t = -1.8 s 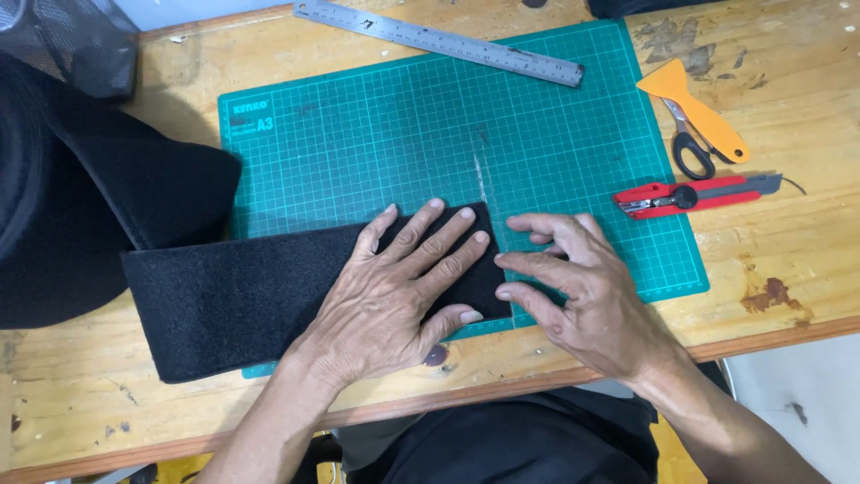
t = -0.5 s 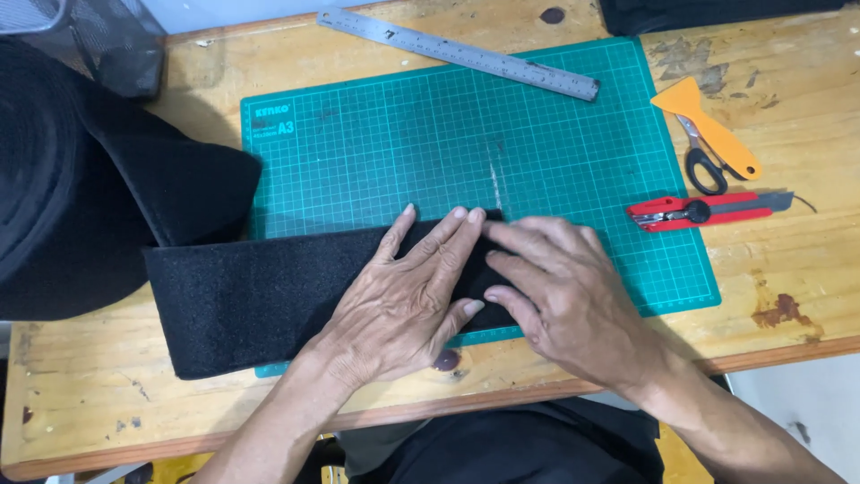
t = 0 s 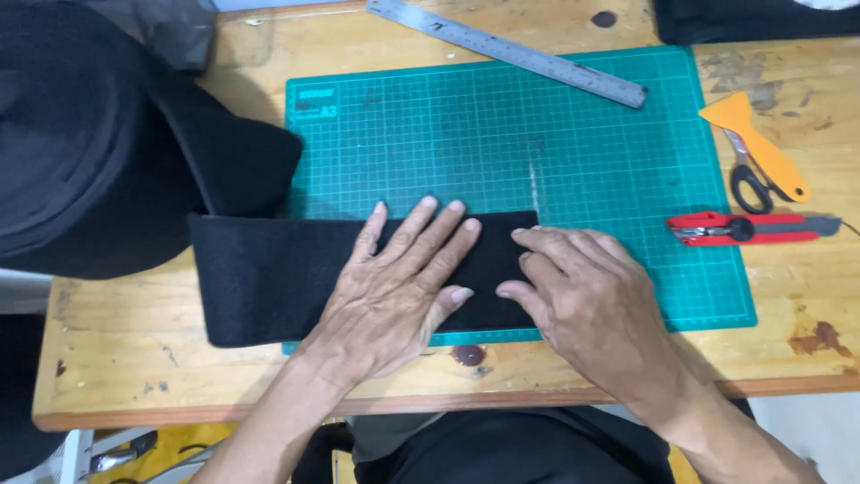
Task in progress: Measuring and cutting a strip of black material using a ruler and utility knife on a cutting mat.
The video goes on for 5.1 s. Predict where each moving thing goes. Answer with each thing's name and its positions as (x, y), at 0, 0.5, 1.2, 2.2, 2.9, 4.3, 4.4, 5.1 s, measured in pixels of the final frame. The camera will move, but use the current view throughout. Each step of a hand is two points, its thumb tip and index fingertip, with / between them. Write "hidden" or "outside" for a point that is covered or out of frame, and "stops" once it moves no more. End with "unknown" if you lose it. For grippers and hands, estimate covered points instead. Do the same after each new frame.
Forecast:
black fabric strip: (322, 276) (388, 275) (369, 277) stops
left hand: (464, 292)/(477, 225) (361, 298)/(359, 236) (311, 305)/(302, 266) (298, 311)/(297, 279) (248, 352)/(258, 336) (248, 359)/(256, 342) (258, 360)/(256, 344) (279, 318)/(276, 278)
right hand: (498, 286)/(523, 268) (500, 292)/(520, 265) (515, 304)/(516, 267) (533, 326)/(525, 263) stops

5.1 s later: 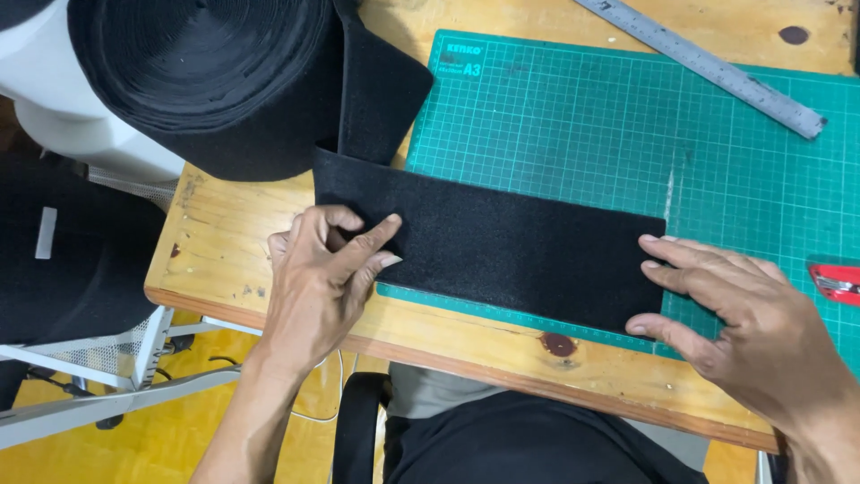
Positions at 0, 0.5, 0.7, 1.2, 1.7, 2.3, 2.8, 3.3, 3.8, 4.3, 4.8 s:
left hand: (389, 261)/(398, 222) (419, 245)/(397, 232) (423, 233)/(386, 243) (419, 239)/(420, 195) (418, 239)/(415, 197) (415, 254)/(412, 196) (412, 249)/(411, 191) (413, 247)/(412, 189) (413, 248)/(413, 189) (415, 247)/(417, 189) (416, 249)/(436, 222)

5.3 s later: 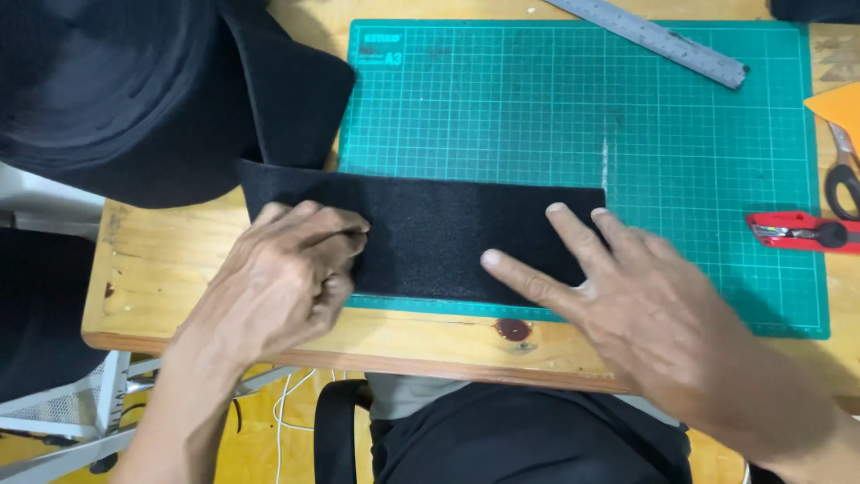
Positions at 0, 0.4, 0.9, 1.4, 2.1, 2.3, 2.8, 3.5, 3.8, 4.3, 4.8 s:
black fabric strip: (423, 239) (421, 243) (429, 242) (427, 243) (424, 239) (425, 237) (424, 238) (419, 239) (422, 240) (435, 236) (401, 237)
left hand: (329, 264)/(358, 260) (430, 282)/(352, 248) (415, 282)/(365, 235) (403, 281)/(387, 228) (428, 280)/(390, 228) (428, 281)/(389, 226) (427, 281)/(393, 226) (425, 282)/(390, 227) (425, 280)/(391, 226) (428, 281)/(396, 220) (409, 276)/(394, 228)
right hand: (597, 301)/(487, 253) (568, 308)/(472, 272) (575, 316)/(485, 276) (608, 320)/(539, 269) (602, 315)/(571, 266) (598, 317)/(573, 267) (605, 316)/(569, 264) (473, 379)/(450, 267) (607, 305)/(547, 271) (621, 285)/(576, 267) (408, 346)/(403, 238)

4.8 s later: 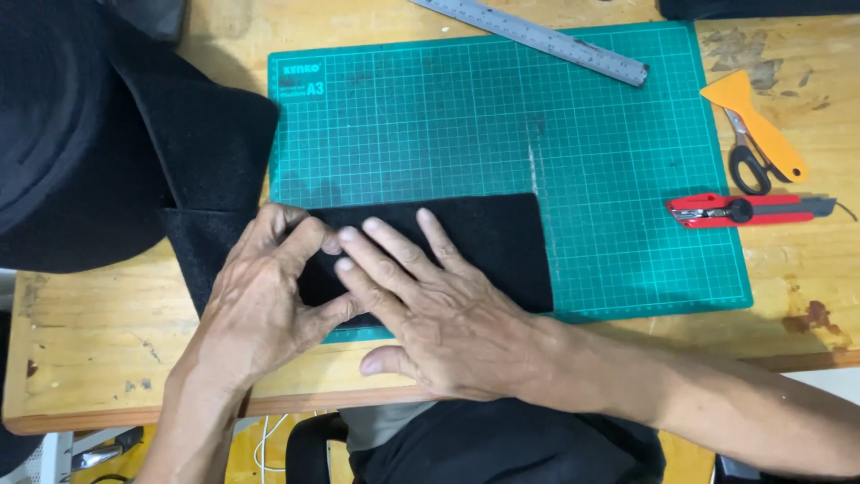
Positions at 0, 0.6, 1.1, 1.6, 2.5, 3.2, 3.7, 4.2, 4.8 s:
black fabric strip: (343, 262) (365, 265) (357, 263) (359, 265) (354, 260) (370, 264) (370, 264) (360, 274) (361, 269)
red utility knife: (747, 210) (747, 210) (747, 210) (747, 210) (728, 203) (592, 284) (408, 394) outside outside
left hand: (357, 299)/(335, 253) (332, 303)/(323, 254) (271, 313)/(271, 298) (267, 309)/(283, 306) (260, 304)/(287, 308) (270, 314)/(281, 313) (272, 315)/(285, 313) (261, 315)/(281, 314) (262, 312)/(281, 313)
right hand: (362, 372)/(341, 265) (459, 304)/(434, 229) (460, 303)/(435, 229) (456, 302)/(434, 227) (772, 224)/(753, 194) unknown

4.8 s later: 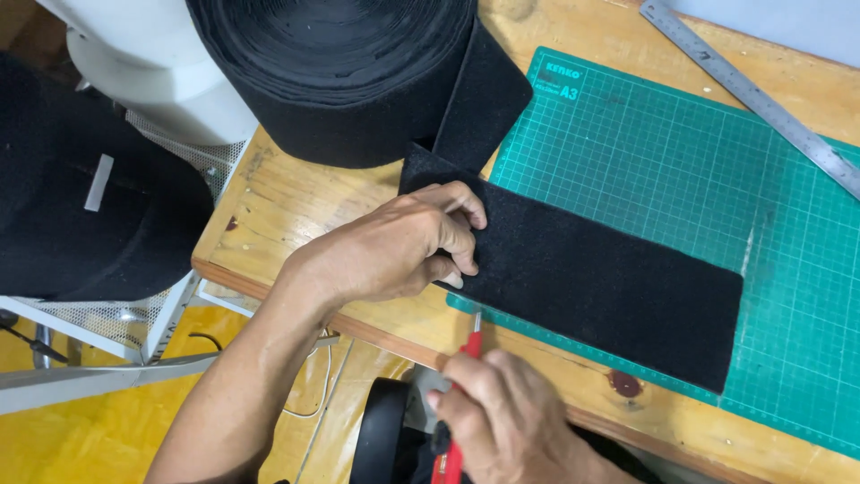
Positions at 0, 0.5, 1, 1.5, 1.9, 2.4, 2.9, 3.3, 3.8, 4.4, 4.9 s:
red utility knife: (457, 410) (427, 396) (436, 392) (435, 393) (435, 395) (435, 402) (438, 399) stops
right hand: (430, 399)/(443, 396) (424, 376)/(418, 377) (429, 370)/(421, 364) (425, 370)/(418, 368) (425, 372)/(420, 370) (419, 385)/(420, 374) (413, 369)/(428, 374) (409, 374)/(431, 378) (405, 381)/(435, 379) (404, 382)/(427, 384) (401, 379)/(430, 375)

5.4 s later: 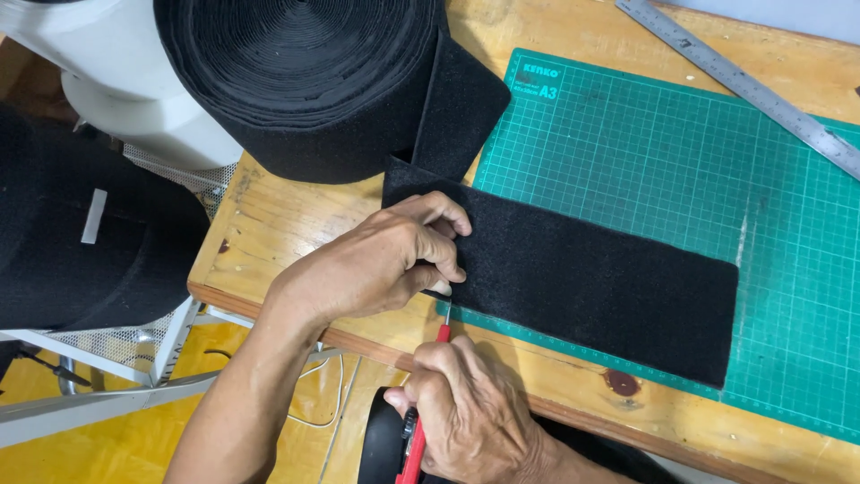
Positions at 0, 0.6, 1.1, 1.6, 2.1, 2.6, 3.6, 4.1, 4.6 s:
black fabric strip: (555, 274) (551, 274) (554, 274) (555, 275) (554, 275) (559, 281) (585, 285) (695, 227) (728, 222)
red utility knife: (421, 410) (418, 410) (417, 413) (425, 421) (449, 429) (674, 387) outside stops
left hand: (445, 280)/(459, 286) (444, 281)/(456, 286) (442, 281)/(456, 286) (447, 283)/(458, 286) (448, 285)/(460, 290) (423, 302)/(458, 281) (462, 298)/(474, 296) (601, 281)/(600, 286) (640, 255)/(627, 273)
right hand: (391, 392)/(415, 386) (390, 393)/(416, 391) (386, 393)/(418, 395) (394, 395)/(426, 395) (406, 412)/(448, 413) unknown

